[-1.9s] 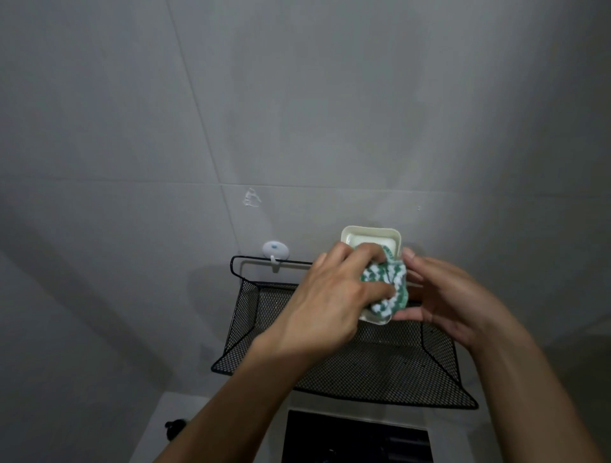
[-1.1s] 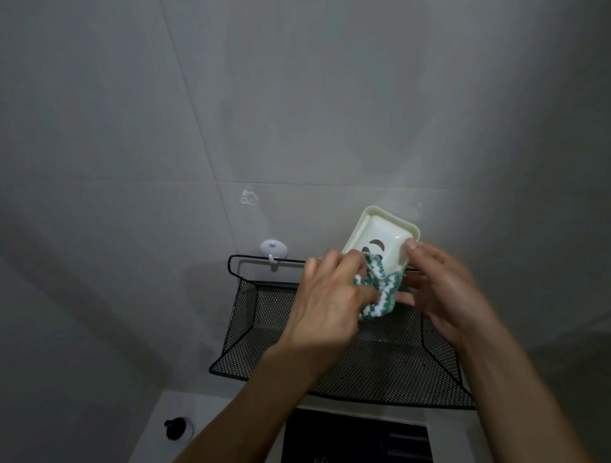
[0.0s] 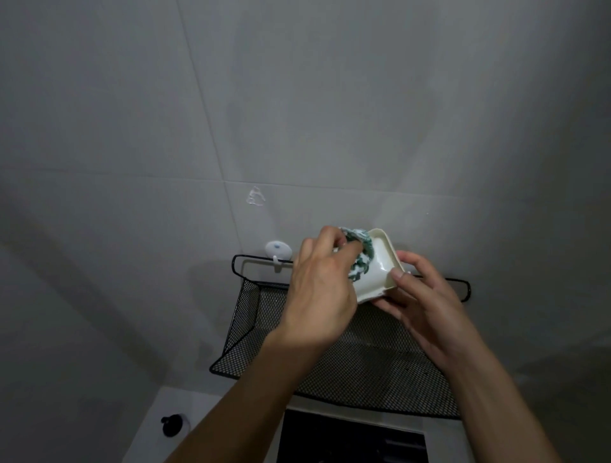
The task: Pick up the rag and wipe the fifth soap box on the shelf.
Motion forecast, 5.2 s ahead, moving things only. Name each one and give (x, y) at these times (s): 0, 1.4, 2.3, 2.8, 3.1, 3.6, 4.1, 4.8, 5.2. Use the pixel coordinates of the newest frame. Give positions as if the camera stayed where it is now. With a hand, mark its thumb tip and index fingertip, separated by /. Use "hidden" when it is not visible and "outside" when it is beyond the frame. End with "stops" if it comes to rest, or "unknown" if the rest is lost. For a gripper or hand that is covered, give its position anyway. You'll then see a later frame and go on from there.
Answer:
white soap box with clear lid: (375, 266) (407, 249) (381, 274) (367, 278) (358, 273) (355, 265) (367, 268) (405, 273) (402, 272)
green and white striped rag: (358, 252) (393, 260) (330, 340) (324, 338) (324, 338) (324, 338) (324, 338) (343, 345) (321, 309)
left hand: (338, 274)/(358, 246) (393, 265)/(388, 232) (318, 337)/(330, 323) (328, 270)/(336, 270) (325, 279)/(319, 242) (306, 225)/(318, 242) (323, 256)/(324, 239) (325, 350)/(342, 328) (318, 294)/(323, 286)
right hand: (391, 275)/(386, 256) (403, 280)/(407, 242) (410, 306)/(414, 255) (400, 307)/(395, 257) (399, 303)/(389, 265) (393, 321)/(389, 261) (411, 313)/(401, 263) (442, 311)/(425, 281) (437, 306)/(423, 278)

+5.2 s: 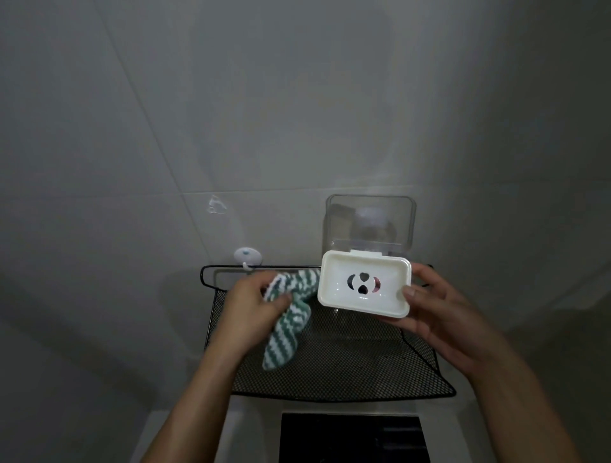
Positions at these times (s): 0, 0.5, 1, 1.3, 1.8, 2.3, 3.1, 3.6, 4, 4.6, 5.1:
white soap box with clear lid: (367, 263) (348, 248) (337, 229) (332, 238) (347, 247) (356, 249) (357, 266) (354, 267) (370, 264) (360, 256) (366, 250)
green and white striped rag: (289, 310) (309, 243) (349, 265) (365, 273) (360, 296) (372, 302) (345, 313) (362, 278) (363, 266) (332, 296) (325, 322)
left hand: (289, 296)/(293, 287) (333, 271)/(320, 247) (351, 268)/(350, 237) (372, 275)/(367, 242) (353, 300)/(372, 288) (376, 309)/(381, 291) (351, 313)/(346, 307) (352, 285)/(360, 262) (365, 271)/(360, 269) (319, 257)/(321, 248) (312, 307)/(311, 300)
right hand: (401, 293)/(388, 267) (367, 277)/(360, 251) (364, 278)/(353, 254) (366, 277)/(350, 254) (380, 273)/(360, 256) (383, 275)/(368, 258) (387, 284)/(371, 273) (377, 288)/(360, 274) (393, 286)/(375, 268) (386, 279)/(380, 263) (392, 270)/(386, 258)

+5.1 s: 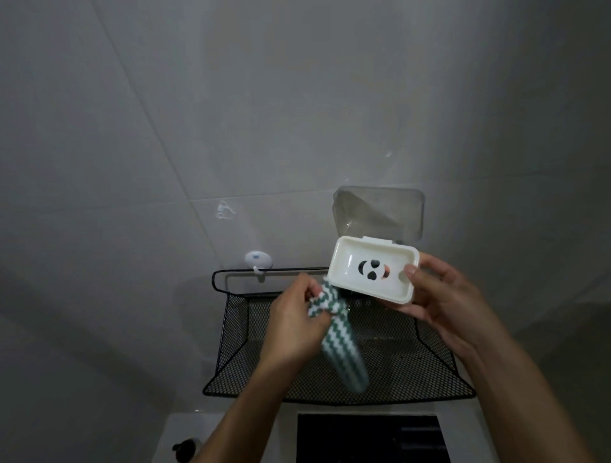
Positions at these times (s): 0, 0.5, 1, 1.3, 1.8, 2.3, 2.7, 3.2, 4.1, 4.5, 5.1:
white soap box with clear lid: (376, 250) (369, 285) (349, 330) (372, 338) (343, 264) (366, 269) (376, 271) (381, 269) (351, 251) (351, 249) (364, 250)
green and white striped rag: (337, 327) (314, 348) (308, 348) (308, 348) (308, 348) (308, 348) (329, 348) (292, 321) (312, 281) (345, 293) (354, 295)
left hand: (324, 310)/(323, 302) (304, 321)/(309, 312) (308, 255)/(314, 251) (313, 290)/(315, 308) (289, 301)/(303, 302) (313, 307)/(321, 307) (327, 349)/(330, 324) (284, 311)/(284, 309) (337, 282)/(343, 273) (352, 307)/(376, 290) (390, 317)/(390, 301)
right hand: (404, 270)/(397, 258) (397, 284)/(393, 278) (367, 296)/(360, 291) (376, 291)/(373, 282) (404, 289)/(382, 282) (396, 296)/(379, 285) (406, 298)/(388, 284) (407, 297)/(390, 285) (374, 287)/(362, 275) (382, 279)/(360, 275) (386, 284)/(368, 274)

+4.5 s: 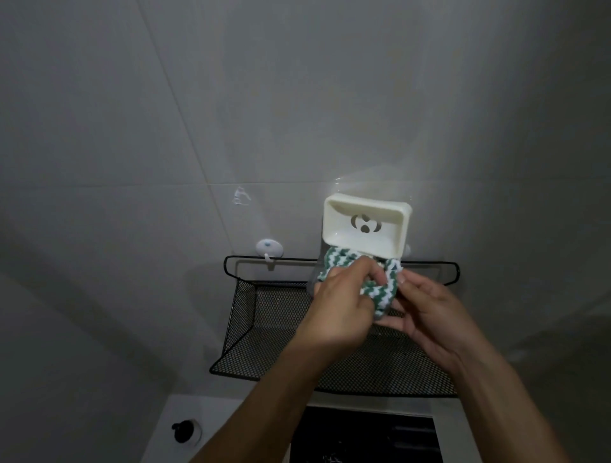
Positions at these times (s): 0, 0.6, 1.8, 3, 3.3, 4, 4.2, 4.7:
white soap box with clear lid: (364, 242) (377, 244) (389, 251) (399, 256) (412, 258) (377, 265) (357, 270) (285, 315)
green and white striped rag: (368, 275) (373, 280) (361, 281) (346, 293) (320, 315) (293, 344) stops
left hand: (362, 299)/(388, 284) (399, 311)/(400, 296) (345, 304)/(365, 293) (339, 310)/(351, 285) (319, 324)/(326, 302) (334, 294)/(332, 288) (302, 271)/(307, 272) (251, 254)/(262, 265)
right hand: (394, 274)/(371, 269) (397, 279)/(379, 269) (417, 277)/(398, 274) (427, 282)/(410, 278) (437, 288)/(420, 279) (381, 307)/(373, 286) (398, 306)/(390, 283) (334, 303)/(325, 287)

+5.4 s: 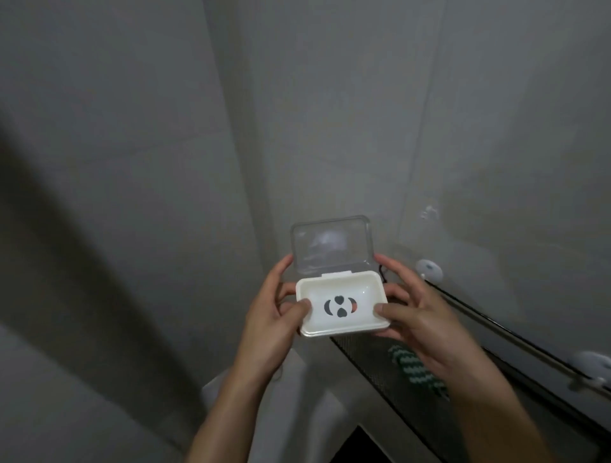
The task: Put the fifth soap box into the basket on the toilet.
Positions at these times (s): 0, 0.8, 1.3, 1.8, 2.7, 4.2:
white soap box with clear lid: (338, 283) outside hidden hidden hidden hidden
left hand: (307, 304)/(293, 256) outside unknown
right hand: (373, 310)/(373, 257) outside unknown

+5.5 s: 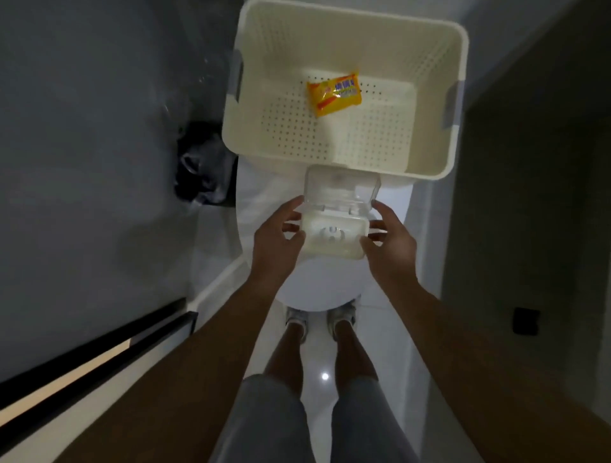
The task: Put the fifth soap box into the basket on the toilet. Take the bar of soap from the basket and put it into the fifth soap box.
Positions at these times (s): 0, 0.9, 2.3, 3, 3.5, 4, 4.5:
soap bar in yellow wrapper: (334, 94) (334, 94) (339, 94) (363, 104) (341, 196) (332, 216) (332, 219)
left hand: (301, 235)/(302, 198) (304, 220)/(299, 191) (329, 102)/(317, 86) (339, 107)/(324, 73) (321, 199)/(313, 187) (309, 211)/(309, 206) (313, 201)/(308, 203)
right hand: (361, 232)/(372, 203) (358, 222)/(366, 192) (353, 98)/(356, 83) (383, 111)/(393, 102) (358, 204)/(366, 195) (352, 219)/(351, 212) (350, 211)/(357, 210)

